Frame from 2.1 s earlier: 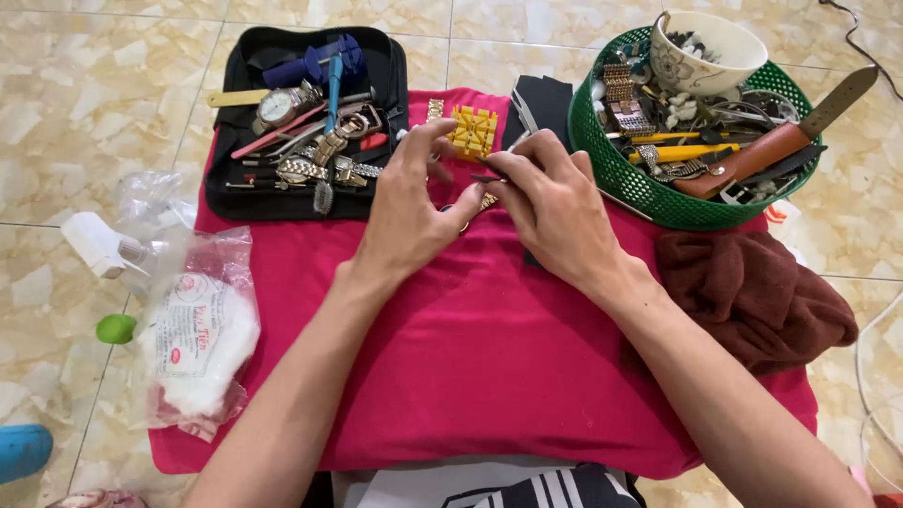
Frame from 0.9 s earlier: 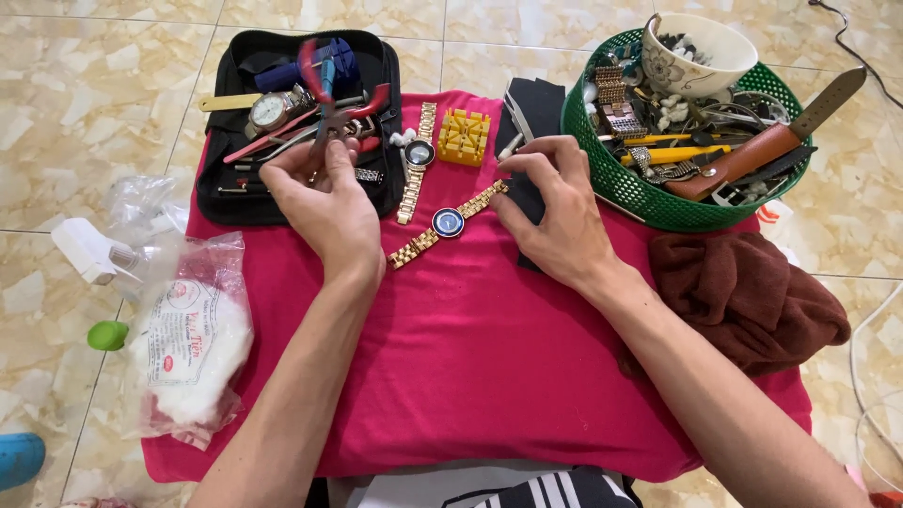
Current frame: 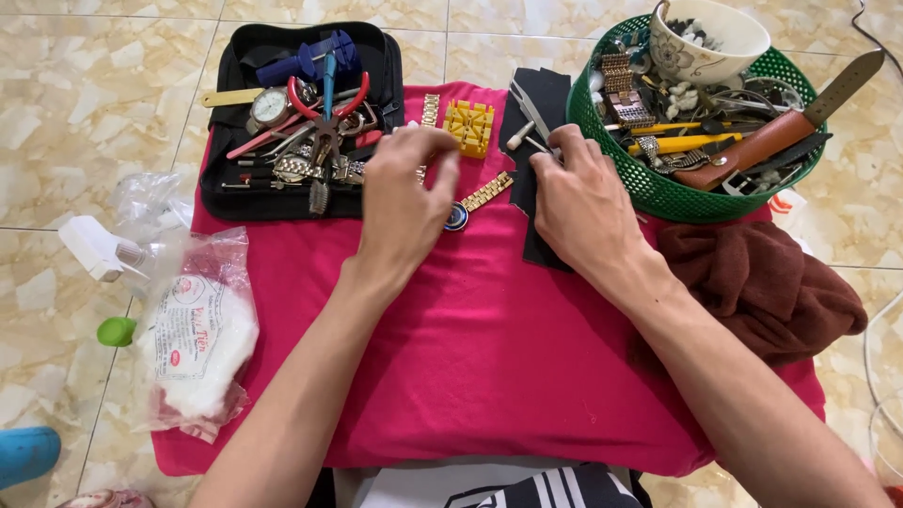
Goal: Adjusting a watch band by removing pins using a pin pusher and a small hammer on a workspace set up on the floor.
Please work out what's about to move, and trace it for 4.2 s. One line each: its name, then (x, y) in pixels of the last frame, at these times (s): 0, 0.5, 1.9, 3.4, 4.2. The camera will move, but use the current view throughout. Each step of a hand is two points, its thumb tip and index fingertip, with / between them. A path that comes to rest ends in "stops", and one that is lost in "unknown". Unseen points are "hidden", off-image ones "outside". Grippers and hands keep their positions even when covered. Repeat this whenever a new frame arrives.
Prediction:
metal tweezers: (531, 113) (560, 105) (558, 97) (558, 97) (559, 86)
small white-headed hammer: (536, 144) (551, 141) (526, 137) (547, 137) (537, 120)
left hand: (451, 157)/(460, 148) (476, 134)/(477, 116) (483, 230)/(465, 218) (433, 169)/(429, 164) (453, 184)/(456, 167)
right hand: (548, 175)/(537, 167) (551, 184)/(551, 160) (537, 140)/(520, 127) (558, 179)/(546, 170) (544, 143)/(545, 108)

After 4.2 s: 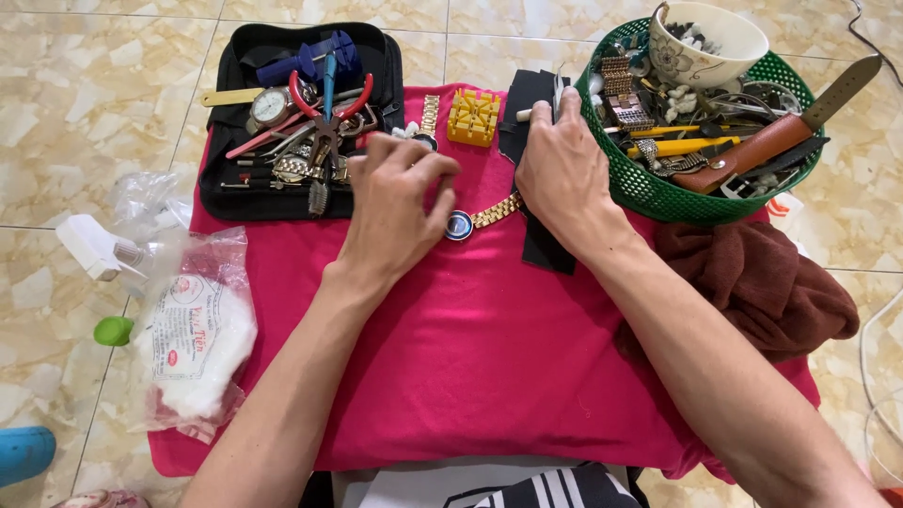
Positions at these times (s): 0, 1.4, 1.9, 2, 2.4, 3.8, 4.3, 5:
gold watch with blue dial: (457, 224) (476, 217) (384, 263) (383, 262) (434, 236) (434, 236) (434, 236) (466, 224)
metal tweezers: (559, 90) (556, 111) stops
left hand: (453, 186)/(456, 170) (495, 202)/(490, 200) (510, 213)/(523, 184) (516, 214)/(525, 185) (535, 210)/(538, 205) (565, 209)/(562, 217) (555, 240)/(556, 222) (487, 217)/(493, 203)
right hand: (543, 146)/(544, 112) (511, 215)/(520, 193) (529, 198)/(528, 183) (528, 195)/(529, 189) (593, 157)/(601, 119) (613, 137)/(614, 155) (598, 155)/(599, 154) (528, 191)/(526, 180)

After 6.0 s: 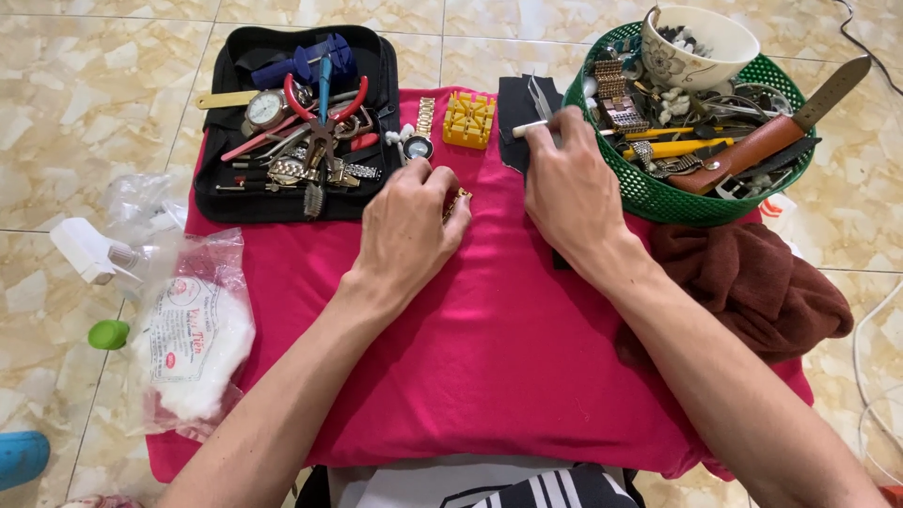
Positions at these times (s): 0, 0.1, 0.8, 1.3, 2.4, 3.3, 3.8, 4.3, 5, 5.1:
gold watch with blue dial: (454, 200) (454, 201) (450, 204) (428, 245) stops
metal tweezers: (540, 99) (540, 98) (515, 75) (483, 170) (495, 201) (495, 196) (494, 175) (491, 170) stops
small white cotton ball: (392, 137) (392, 137) (392, 137) hidden hidden hidden (457, 163) (454, 159) stops
left hand: (465, 200)/(451, 194) (467, 191)/(455, 187) (469, 193)/(466, 184) (402, 127)/(406, 121) (415, 125)/(422, 121) (455, 157)/(454, 158) (450, 162)/(455, 154) (472, 175)/(454, 143) (456, 164)/(463, 136) (456, 164)/(460, 132)
right hand: (542, 156)/(530, 142) (535, 142)/(534, 121) (509, 118)/(518, 110) (482, 184)/(477, 165) (503, 210)/(487, 197) (495, 207)/(484, 190) (506, 192)/(494, 171) (501, 183)/(491, 166) stops

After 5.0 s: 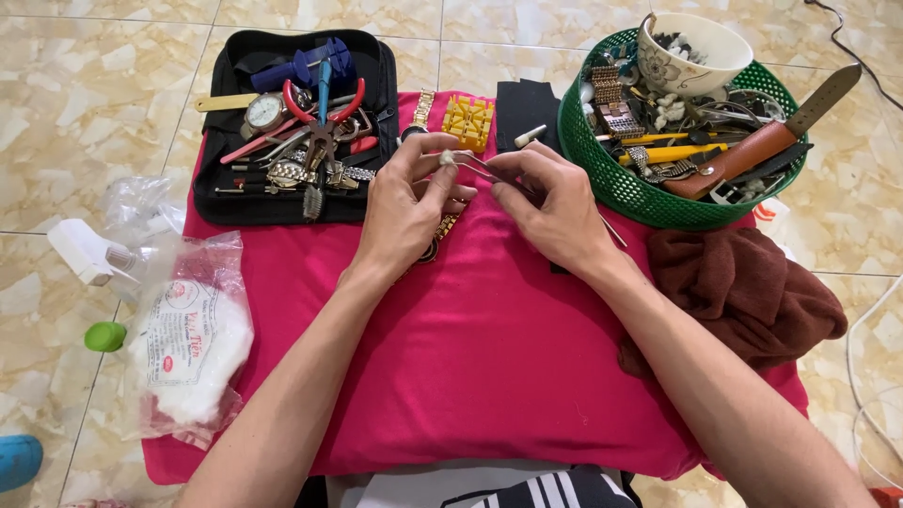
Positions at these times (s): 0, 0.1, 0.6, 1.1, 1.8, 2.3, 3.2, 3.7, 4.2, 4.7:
metal tweezers: (485, 169) (485, 170) (487, 169) (489, 174) (487, 175) (488, 171) (484, 169) (482, 168) (483, 167) (410, 180)
small white cotton ball: (447, 158) (449, 158) (452, 154) (449, 160) (448, 162) (452, 161) (456, 159) (453, 158) (453, 158) (369, 173)
left hand: (453, 168)/(461, 140) (453, 168)/(458, 135) (459, 174)/(453, 134) (444, 152)/(452, 149) (440, 152)/(446, 148) (447, 153)/(444, 149) (453, 161)/(453, 155) (449, 162)/(450, 154) (450, 162)/(448, 148) (315, 151)/(324, 144)
right hand: (493, 188)/(486, 166) (492, 188)/(485, 166) (492, 183)/(485, 164) (493, 187)/(484, 169) (492, 191)/(486, 165) (491, 184)/(481, 162) (493, 181)/(484, 163) (499, 177)/(487, 166) (498, 181)/(490, 172) (421, 193)/(415, 186)

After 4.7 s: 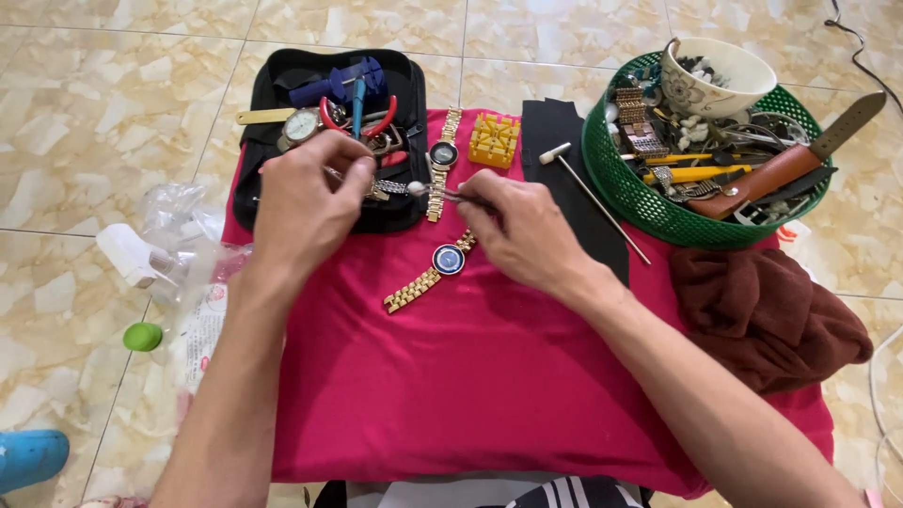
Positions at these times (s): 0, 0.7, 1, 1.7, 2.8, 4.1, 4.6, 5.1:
metal tweezers: (454, 196) (345, 220) (304, 241) (268, 245) (258, 244) (257, 241) (253, 244) (302, 212)
small white cotton ball: (416, 188) (308, 214) (268, 242) (231, 243) hidden hidden hidden (272, 208)
spray bottle with white trigger: (134, 258) (134, 258) (134, 258) (193, 245) (197, 229) (199, 228) (194, 227) (195, 252)
left hand: (368, 165)/(376, 159) (233, 163)/(238, 156) (220, 154)/(227, 144) (156, 233)/(134, 225) (222, 244)/(153, 198) (224, 245)/(168, 203) (238, 244)/(166, 202) (166, 253)/(155, 192)
right hand: (464, 208)/(458, 202) (365, 230)/(358, 221) (323, 254)/(319, 246) (287, 255)/(292, 251) (265, 253)/(272, 247) (269, 256)/(272, 243) (266, 256)/(270, 248) (315, 223)/(319, 219)

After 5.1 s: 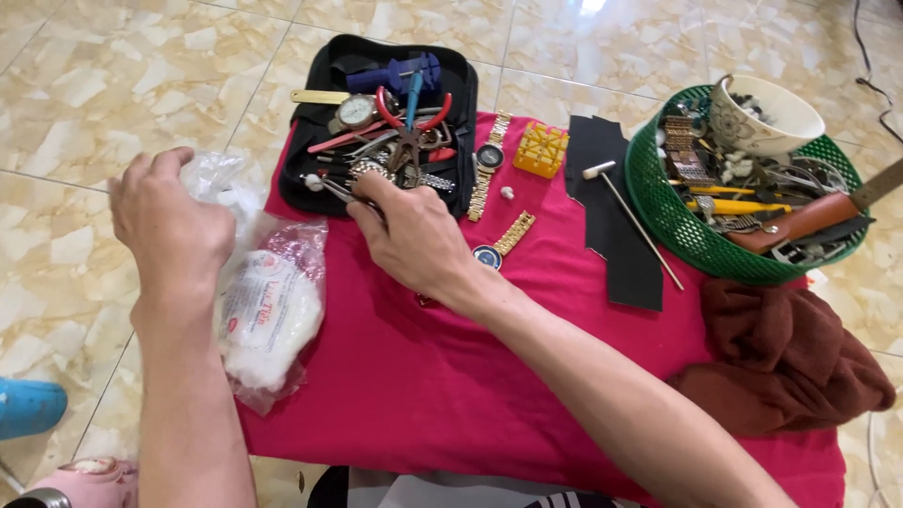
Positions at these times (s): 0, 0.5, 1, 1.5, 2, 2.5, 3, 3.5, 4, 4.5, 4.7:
gold watch with blue dial: (487, 258) (487, 258) (487, 258) (489, 257) (500, 242) stops
metal tweezers: (341, 190) (513, 177) (570, 215) (556, 244) (560, 247) (582, 225) (545, 242) (585, 223) (554, 240) stops
small white cotton ball: (313, 182) (489, 157) (546, 201) (531, 236) (531, 233) (562, 211) (524, 226) (566, 210) (533, 224) stops
left hand: (194, 216)/(190, 153) (466, 183)/(468, 174) (517, 204)/(520, 205) (530, 262)/(498, 239) (534, 251)/(510, 229) (540, 246)/(504, 234) (538, 246)/(505, 232) (539, 249)/(506, 237) (537, 250)/(509, 238) (542, 252)/(531, 226) (544, 250)/(533, 223)
right hand: (353, 203)/(356, 200) (518, 196)/(518, 186) (578, 232)/(577, 225) (566, 255)/(564, 251) (566, 257)/(563, 251) (590, 240)/(594, 239) (557, 254)/(556, 256) (594, 239)/(597, 241) (565, 255)/(560, 247) (566, 252)/(564, 247) (568, 253)/(566, 242)

